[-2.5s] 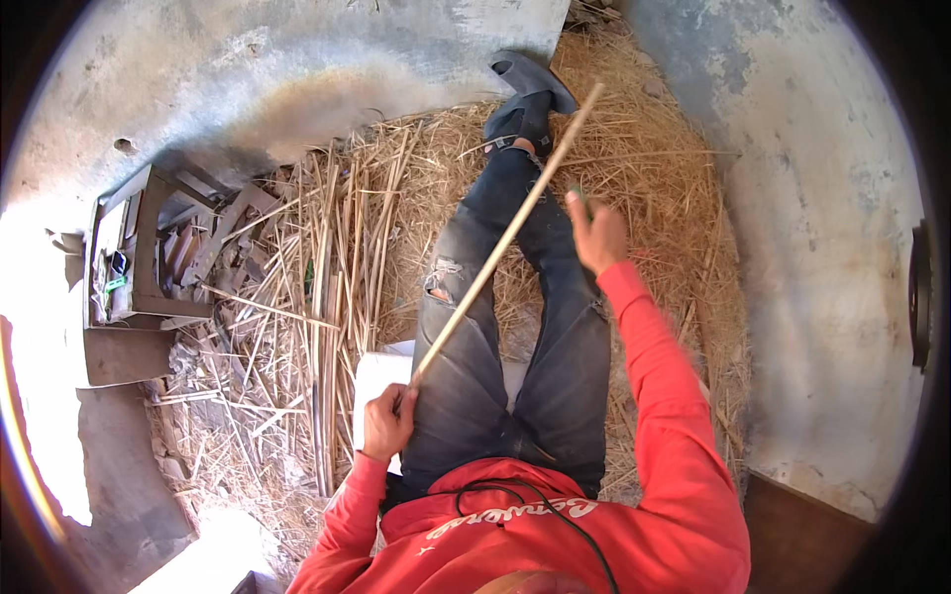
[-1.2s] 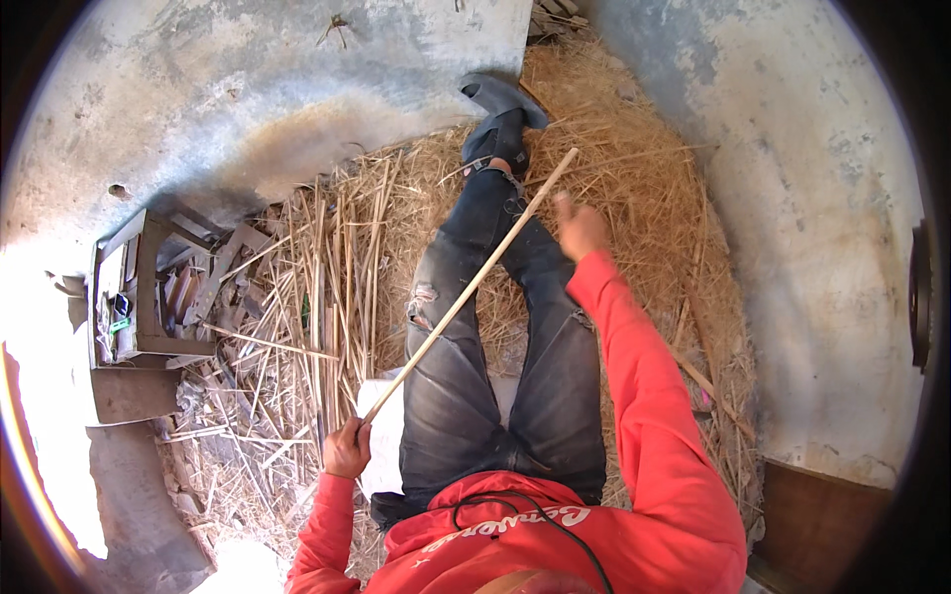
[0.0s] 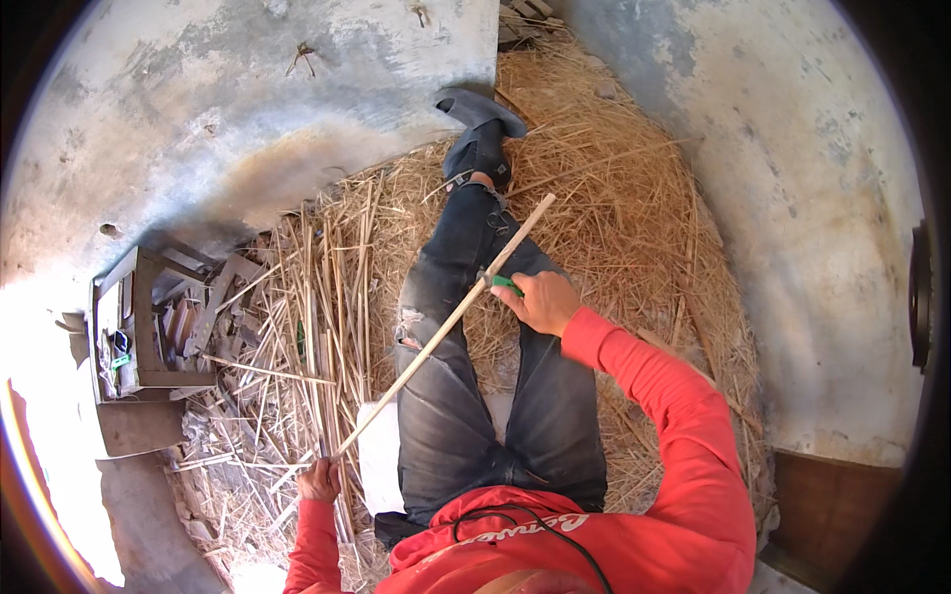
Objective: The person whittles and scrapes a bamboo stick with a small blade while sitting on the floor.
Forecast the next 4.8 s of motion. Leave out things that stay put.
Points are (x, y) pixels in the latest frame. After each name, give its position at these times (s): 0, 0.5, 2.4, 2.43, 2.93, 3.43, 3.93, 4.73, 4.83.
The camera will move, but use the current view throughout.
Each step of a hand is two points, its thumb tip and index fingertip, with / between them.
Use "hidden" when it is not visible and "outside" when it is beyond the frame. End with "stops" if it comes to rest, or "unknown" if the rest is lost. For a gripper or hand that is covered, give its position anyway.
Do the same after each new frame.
long bamboo stick: (416, 361) (417, 360) (418, 341) (415, 342) (427, 333) (425, 353) (423, 357) (399, 415) (393, 417)
small green-handled knife: (502, 282) (574, 217) (502, 244) (495, 245) (452, 328) (442, 348) (438, 359) (535, 252) (610, 207)
left hand: (333, 463)/(330, 464) (330, 458)/(324, 459) (340, 438)/(343, 447) (341, 437)/(343, 446) (397, 399)/(393, 395) (423, 363)/(417, 365) (417, 376)/(413, 367) (309, 516)/(305, 510) (303, 522)/(299, 515)
right hand: (497, 291)/(525, 291) (556, 223)/(570, 244) (479, 249)/(492, 263) (474, 253)/(487, 268) (442, 331)/(468, 343) (435, 356)/(459, 366) (432, 365)/(458, 371) (527, 248)/(544, 272) (590, 204)/(600, 232)

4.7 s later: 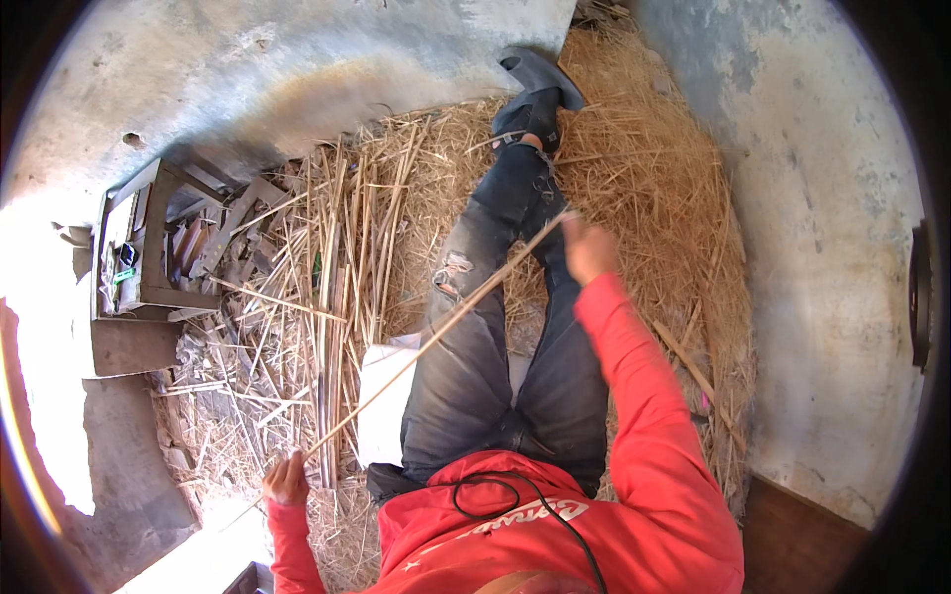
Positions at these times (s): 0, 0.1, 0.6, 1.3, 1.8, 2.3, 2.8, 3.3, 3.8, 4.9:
long bamboo stick: (409, 364) (402, 366) (429, 321) (450, 296) (441, 329) (431, 343) (418, 345) (417, 347) (402, 363) (520, 466)
small green-handled knife: (575, 223) (654, 196) (574, 221) (574, 238) (526, 251) (499, 283) (548, 229) (504, 282) (620, 217) (588, 416)
left hand: (299, 458)/(296, 452) (291, 463)/(289, 456) (334, 408)/(331, 399) (369, 383)/(366, 378) (430, 351)/(423, 328) (438, 347)/(436, 327) (425, 352)/(427, 331) (415, 360)/(425, 337) (395, 373)/(407, 352) (528, 455)/(555, 421)
right hand: (570, 218)/(580, 246) (637, 189)/(639, 218) (560, 224)/(572, 245) (553, 227)/(554, 228) (492, 259)/(491, 255) (497, 280)/(512, 296) (531, 238)/(549, 256) (504, 277)/(527, 286) (599, 213)/(605, 242) (584, 439)/(577, 425)

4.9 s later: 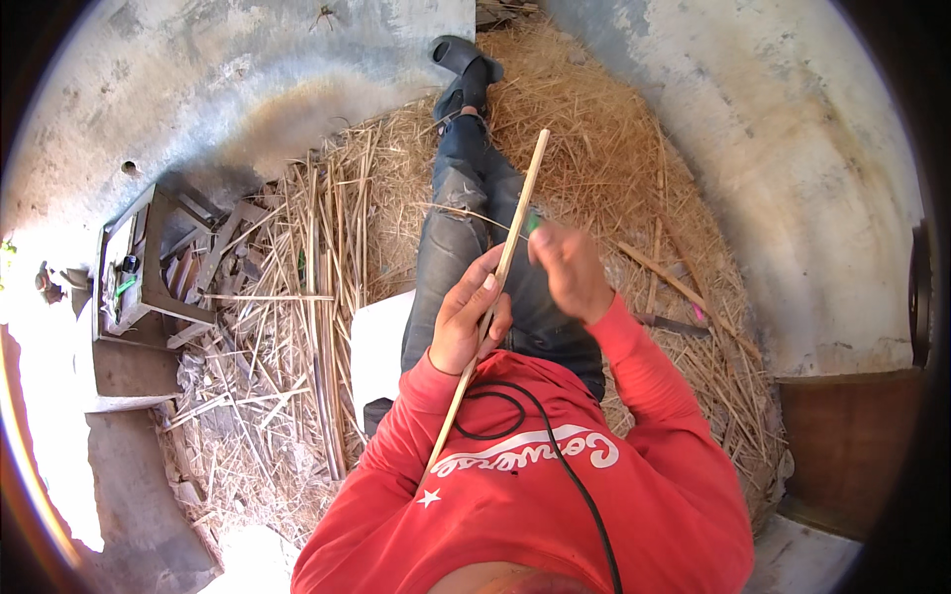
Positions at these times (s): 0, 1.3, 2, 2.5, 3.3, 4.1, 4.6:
long bamboo stick: (492, 301) (463, 300) (465, 296) (473, 304) stops
small green-handled knife: (533, 224) (495, 255) (504, 202) (524, 178) (505, 249) (520, 201) (509, 220)
left hand: (491, 275)/(512, 250) (456, 286)/(472, 263) (453, 284)/(469, 261) (465, 290)/(477, 265) (473, 299)/(469, 264) (490, 310)/(480, 273) (484, 309)/(476, 267)
right hand: (533, 233)/(534, 252) (487, 251)/(513, 261) (488, 221)/(522, 236) (497, 207)/(531, 224) (501, 243)/(532, 250) (501, 229)/(533, 240) (494, 245)/(526, 252)

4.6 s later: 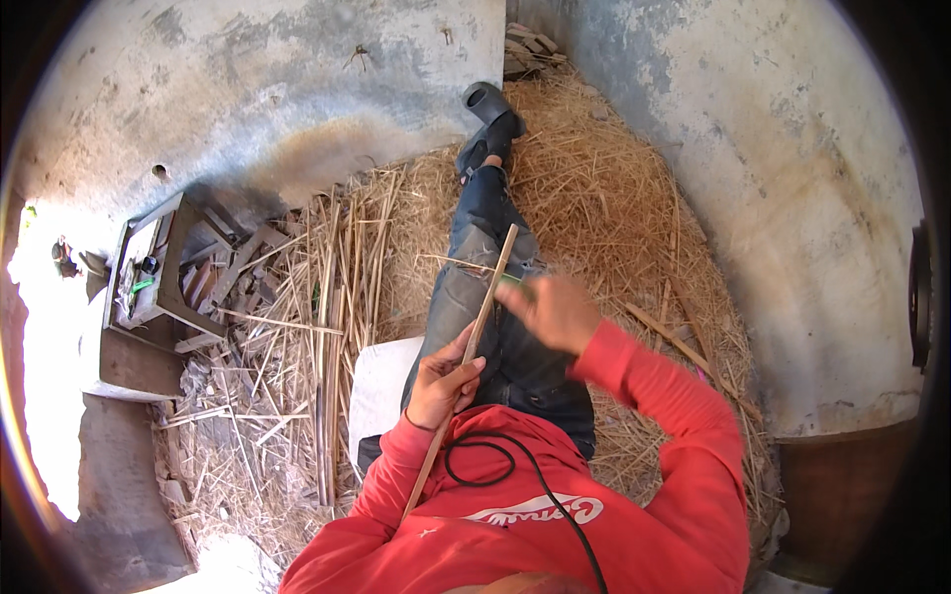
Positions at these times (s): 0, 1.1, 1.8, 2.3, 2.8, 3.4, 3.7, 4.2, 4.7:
small green-handled knife: (513, 282) (507, 281) (497, 295) (516, 261) (515, 246) (489, 308) (482, 331) (496, 277) (519, 233)
left hand: (481, 365)/(478, 324) (473, 357)/(469, 323) (469, 352)/(472, 323) (466, 354)/(473, 324) (456, 348)/(467, 321) (454, 353)/(467, 325) (449, 349)/(464, 323) (455, 353)/(469, 326) (471, 362)/(470, 331)
right hand: (495, 307)/(528, 313) (493, 306)/(530, 312) (493, 296)/(531, 302) (495, 294)/(531, 303) (493, 280)/(525, 293) (488, 312)/(522, 317) (481, 322)/(514, 320) (484, 299)/(523, 304) (489, 279)/(528, 289)

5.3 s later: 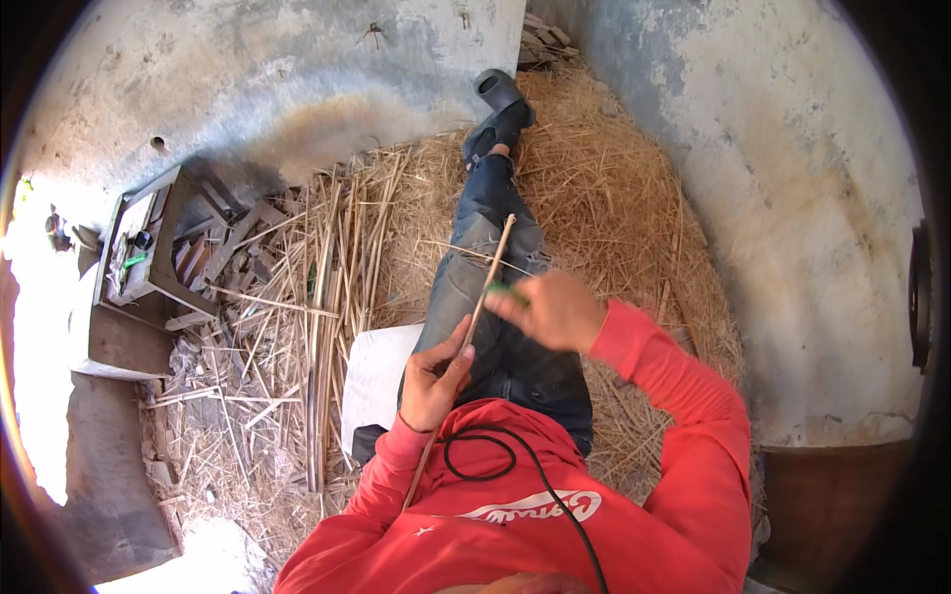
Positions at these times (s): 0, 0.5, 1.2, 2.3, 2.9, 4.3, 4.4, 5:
small green-handled knife: (502, 290) (549, 226) (549, 230) (516, 280) (569, 205) (502, 285) (511, 267) (481, 325)
left hand: (474, 352)/(473, 323) (476, 358)/(474, 325) (476, 358)/(476, 325) (476, 361)/(481, 347) (481, 362)/(489, 353) (476, 361)/(482, 350) (477, 364)/(482, 353) (475, 358)/(481, 345)
right hand: (499, 291)/(538, 302) (531, 251)/(552, 271) (534, 252)/(553, 276) (501, 299)/(526, 309) (558, 212)/(571, 239) (512, 277)/(519, 295) (512, 277)/(519, 295) (492, 307)/(494, 318)

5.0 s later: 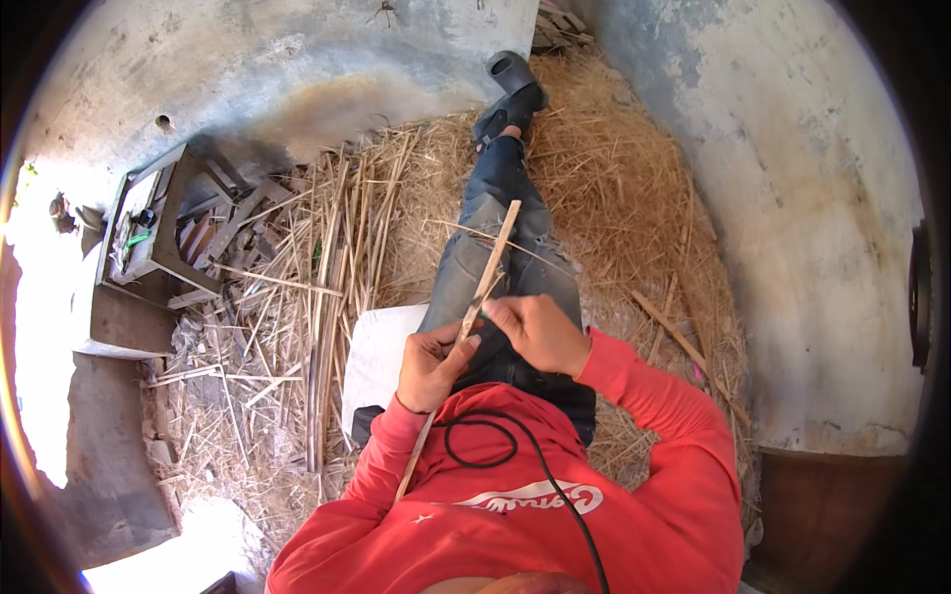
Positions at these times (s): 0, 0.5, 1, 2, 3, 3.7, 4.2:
long bamboo stick: (462, 336) (465, 335) (445, 339) (486, 332) (511, 358) (453, 319) (456, 320)
small green-handled knife: (486, 307) (517, 311) (524, 323) hidden hidden (571, 346) (592, 366)
left hand: (479, 341)/(485, 328) (475, 350)/(483, 316) (452, 333)/(447, 303) (496, 316)/(506, 302) (513, 366)/(520, 341) (464, 317)/(467, 296) (468, 312)/(470, 291)
right hand: (498, 289)/(500, 301) (508, 289)/(527, 329) (491, 330)/(507, 337) (592, 315)/(578, 331) (643, 238)/(634, 265) (568, 355)/(577, 354) (583, 359)/(582, 355)

